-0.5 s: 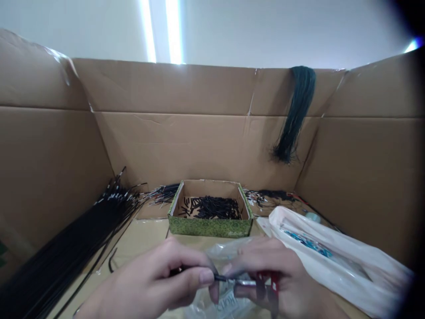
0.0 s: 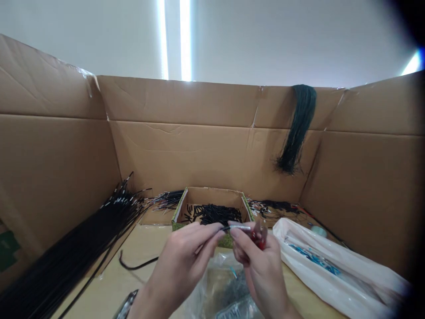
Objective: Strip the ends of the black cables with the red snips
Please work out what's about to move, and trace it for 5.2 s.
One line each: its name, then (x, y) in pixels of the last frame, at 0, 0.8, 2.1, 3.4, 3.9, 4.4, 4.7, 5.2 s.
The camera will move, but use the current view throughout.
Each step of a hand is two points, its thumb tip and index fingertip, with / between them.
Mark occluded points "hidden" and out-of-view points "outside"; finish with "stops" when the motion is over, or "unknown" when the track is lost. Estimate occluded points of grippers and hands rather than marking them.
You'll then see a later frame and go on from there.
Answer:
red snips: (258, 233) (261, 262) (269, 279) (267, 266) (269, 261) (268, 254) (264, 256) (333, 254)
black cable: (219, 230) (212, 254) (227, 287) (223, 260) (228, 258) (237, 261) (229, 249) (234, 240)
left hand: (219, 236)/(228, 235) (229, 256)/(222, 269) (231, 289)/(227, 304) (226, 265)/(234, 274) (230, 264)/(238, 276) (237, 255)/(229, 281) (229, 243)/(227, 269) (237, 242)/(237, 259)
right hand: (234, 228)/(236, 242) (261, 264)/(247, 264) (247, 293)/(243, 292) (237, 276)/(241, 273) (243, 268)/(247, 267) (245, 266)/(251, 266) (242, 264)/(243, 262) (326, 253)/(317, 256)

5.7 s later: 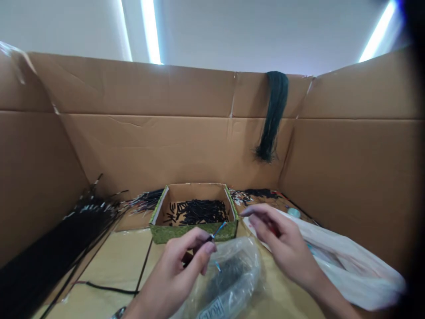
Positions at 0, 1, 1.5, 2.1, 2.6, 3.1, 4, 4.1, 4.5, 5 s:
red snips: (271, 227) (237, 235) (241, 224) (237, 235) (232, 231) (229, 231) (228, 235) (228, 233) (224, 222) (222, 232)
black cable: (205, 242) (198, 236) (193, 238) (195, 234) (192, 234) (186, 226) (192, 233) (193, 234) (183, 223) (185, 227)
left hand: (212, 243)/(207, 262) (192, 237)/(201, 247) (198, 238)/(195, 268) (195, 240)/(200, 239) (186, 242)/(186, 268) (182, 237)/(185, 258) (188, 240)/(188, 265) (190, 239)/(190, 268) (180, 225)/(183, 256) (181, 229)/(187, 254)
right hand: (252, 218)/(244, 218) (206, 229)/(198, 229) (213, 221)/(209, 227) (213, 224)/(213, 234) (209, 223)/(206, 229) (204, 226)/(201, 229) (204, 228)/(203, 232) (201, 229)/(203, 232) (210, 228)/(199, 216) (207, 234)/(201, 242)

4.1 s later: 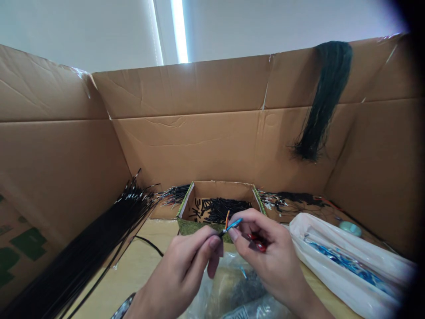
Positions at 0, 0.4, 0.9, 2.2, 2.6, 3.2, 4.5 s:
red snips: (258, 241) (253, 229) (251, 240) (257, 244) (260, 246) (257, 237) (263, 244)
black cable: (218, 235) (208, 223) (209, 227) (212, 228) (215, 233) (208, 230) (224, 256)
left hand: (214, 240)/(214, 269) (205, 224)/(207, 256) (205, 228)/(211, 255) (207, 232)/(215, 254) (211, 239)/(217, 256) (205, 230)/(207, 262) (225, 262)/(226, 278)
right hand: (226, 231)/(228, 235) (236, 232)/(224, 218) (233, 239)/(227, 246) (239, 238)/(229, 248) (238, 241)/(233, 257) (243, 238)/(234, 233) (235, 258)/(232, 249)

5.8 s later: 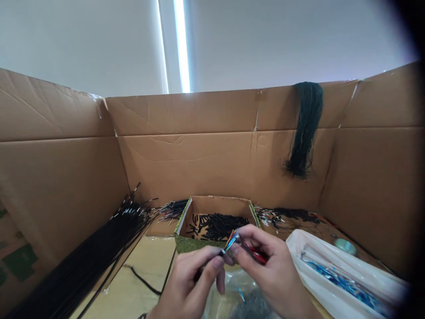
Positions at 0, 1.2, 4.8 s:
red snips: (256, 254) (369, 278) hidden
black cable: (218, 255) (202, 240) hidden
left hand: (220, 259)/(223, 285) (212, 245)/(217, 242) (144, 225)/(143, 220)
right hand: (229, 249)/(232, 253) (360, 278)/(364, 291) unknown

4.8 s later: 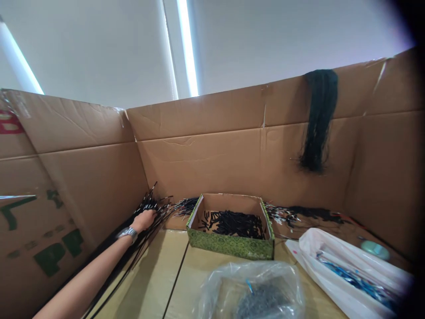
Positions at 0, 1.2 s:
left hand: (161, 218)/(160, 214) (147, 195)/(159, 190)

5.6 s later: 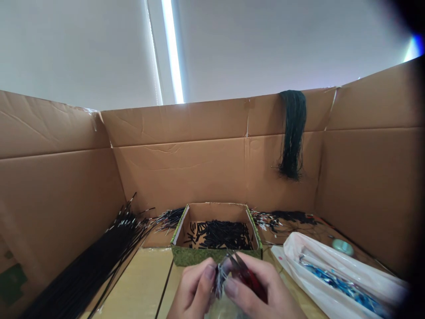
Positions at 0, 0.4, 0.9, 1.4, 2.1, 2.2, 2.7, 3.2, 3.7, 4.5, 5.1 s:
red snips: (247, 276) (243, 277) (239, 279) (242, 275) (246, 277) (244, 279) (243, 272) (245, 275) (244, 272) (241, 256) (256, 277)
black cable: (218, 282) (211, 298) (220, 313) (230, 317) (228, 313) (228, 316) (228, 310) (230, 313) (226, 315) (237, 318) outside
left hand: (211, 275)/(218, 277) (217, 265)/(205, 293) (221, 271)/(216, 290) (225, 285)/(223, 300) (219, 282)/(216, 312) (224, 285)/(221, 312) (201, 260)/(213, 300) (217, 280)/(214, 304) (224, 278)/outside (229, 283)/outside (228, 286)/outside
right hand: (227, 280)/(222, 267) (215, 274)/(228, 297) (215, 278)/(228, 301) (219, 281)/(230, 304) (225, 287)/(235, 294) (225, 286)/(228, 288) (225, 282)/(235, 293) (224, 283)/(238, 294) (220, 282)/(237, 295) (223, 258)/(233, 280) (230, 291)/(236, 300)

